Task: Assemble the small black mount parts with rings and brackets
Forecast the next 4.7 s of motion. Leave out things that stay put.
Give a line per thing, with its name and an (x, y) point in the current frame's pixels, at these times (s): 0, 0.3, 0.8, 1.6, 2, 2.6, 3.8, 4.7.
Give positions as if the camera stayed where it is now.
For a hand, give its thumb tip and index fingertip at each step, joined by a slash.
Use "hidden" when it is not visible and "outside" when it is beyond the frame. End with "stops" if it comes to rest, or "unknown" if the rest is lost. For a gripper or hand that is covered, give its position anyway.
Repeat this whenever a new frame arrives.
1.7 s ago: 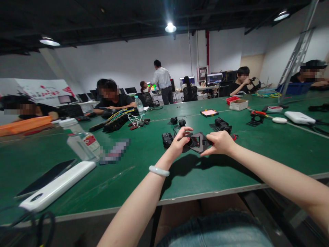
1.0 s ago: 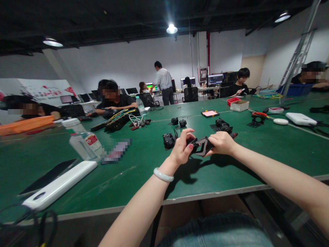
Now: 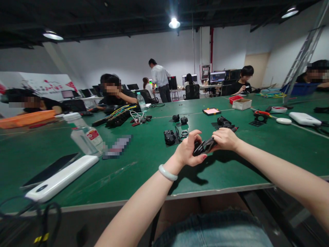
red-handled adjustable wrench: (222, 137) (221, 138) (220, 140) (216, 143) (222, 138) (219, 141) (218, 146) (219, 145)
black mount with bracket and ring: (199, 147) (198, 147) (195, 146) (191, 140) (192, 143) stops
left hand: (206, 158)/(201, 134) (206, 159)/(200, 133) (204, 156)/(197, 131) (189, 137)/(187, 124) (189, 130)/(196, 127) (188, 128)/(197, 129) (186, 130)/(193, 131) (186, 131)/(191, 131)
right hand: (210, 148)/(216, 141) (209, 149)/(216, 142) (207, 152)/(213, 144) (204, 156)/(207, 143) (210, 152)/(218, 139) (207, 156)/(214, 143) (204, 160)/(210, 147) (203, 159)/(210, 147)

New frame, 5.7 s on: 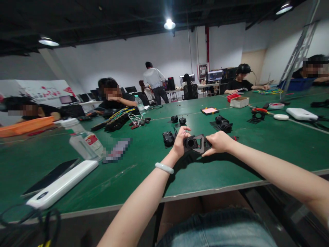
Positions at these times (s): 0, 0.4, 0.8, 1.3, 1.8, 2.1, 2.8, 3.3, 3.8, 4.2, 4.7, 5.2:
red-handled adjustable wrench: (216, 141) (225, 133) (240, 118) (261, 123) (258, 128) (258, 129) (260, 134) stops
black mount with bracket and ring: (190, 143) (189, 140) (191, 139) (197, 143) stops
left hand: (185, 131)/(189, 131) (184, 130)/(188, 130) (196, 137)/(193, 131) (208, 150)/(198, 131) (205, 157)/(198, 131) (197, 156)/(197, 142) (197, 151)/(198, 147) (197, 151)/(198, 148) (197, 151)/(197, 148) (198, 150)/(197, 149) stops
right hand: (204, 155)/(210, 143) (209, 146)/(217, 135) (222, 124)/(233, 119) (242, 119)/(255, 120) (243, 126)/(252, 125) (241, 126)/(249, 126) (202, 151)/(201, 146) (202, 151)/(200, 147) (202, 151)/(198, 147) (202, 151)/(199, 149) (202, 151)/(201, 147) (201, 149)/(199, 144)

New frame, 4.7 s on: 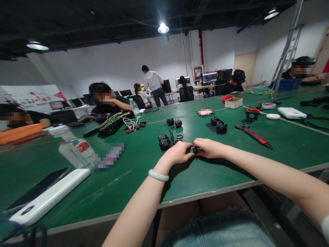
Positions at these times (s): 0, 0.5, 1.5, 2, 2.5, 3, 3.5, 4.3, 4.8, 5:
left hand: (193, 154)/(193, 153) (194, 154)/(192, 153) (194, 155)/(191, 153) (194, 155)/(192, 153) (194, 155)/(192, 153) (194, 155)/(192, 152) (196, 157)/(198, 149) (197, 156)/(199, 147) (196, 154)/(197, 147) (195, 152)/(197, 143)
right hand: (198, 155)/(197, 150) (198, 153)/(196, 147) (197, 153)/(196, 146) (196, 153)/(197, 146) (196, 153)/(197, 146) (197, 153)/(194, 143) (197, 159)/(191, 143) (197, 157)/(192, 145) (196, 155)/(192, 144) (196, 152)/(193, 142)

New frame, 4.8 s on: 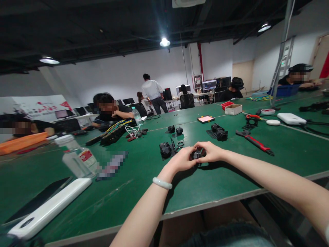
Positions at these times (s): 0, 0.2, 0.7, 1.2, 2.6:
black mount with bracket and ring: (198, 154) (198, 152) (199, 152) (204, 141) (214, 137)
left hand: (198, 161)/(200, 154) (197, 158)/(199, 150) (196, 157)/(200, 149) (193, 153)/(197, 146) (190, 152)/(194, 146)
right hand: (199, 162)/(194, 151) (198, 159)/(195, 149) (197, 160)/(196, 149) (201, 147)/(205, 140) (205, 138)/(211, 133)

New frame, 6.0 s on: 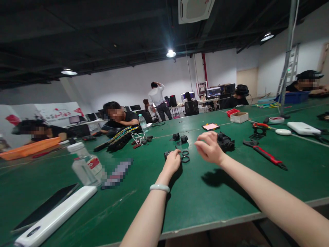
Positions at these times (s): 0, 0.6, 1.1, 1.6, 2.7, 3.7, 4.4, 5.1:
black mount with bracket: (175, 158) (192, 160) (190, 159) (189, 160) (190, 160) (190, 160) (190, 160) (188, 158)
left hand: (177, 154)/(182, 152) (188, 160)/(193, 158) (189, 167)/(192, 152) (188, 167)/(189, 152) (190, 165)/(190, 151) (191, 166)/(192, 152) (192, 165)/(192, 153) (189, 163)/(190, 151)
right hand: (199, 148)/(195, 147) (192, 172)/(187, 155) (193, 169)/(188, 154) (193, 168)/(189, 155) (194, 167)/(188, 154) (195, 168)/(190, 155) (195, 168)/(190, 155) (192, 167)/(189, 152)

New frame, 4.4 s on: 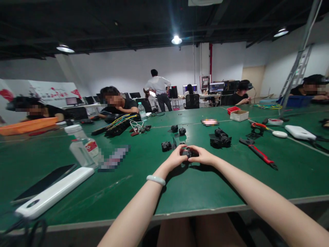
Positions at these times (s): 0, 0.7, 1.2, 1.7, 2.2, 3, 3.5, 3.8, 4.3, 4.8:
black mount with bracket: (187, 153) (185, 153) (186, 153) (189, 156) stops
black lock ring: hidden hidden (189, 147) (189, 147) (189, 147) (189, 147) (189, 147) (189, 147) (190, 148) (198, 152)
left hand: (188, 159)/(189, 147) (185, 156)/(188, 145) (185, 158)/(188, 147) (189, 161)/(192, 148) (190, 160)/(193, 147) (192, 164)/(191, 147) stops
right hand: (191, 162)/(187, 148) (188, 160)/(186, 145) (188, 161)/(187, 146) (192, 164)/(190, 147) (193, 164)/(191, 148) (193, 165)/(189, 150) (193, 165)/(190, 154) (192, 166)/(190, 154) (196, 158)/(191, 150) (198, 157)/(199, 156)

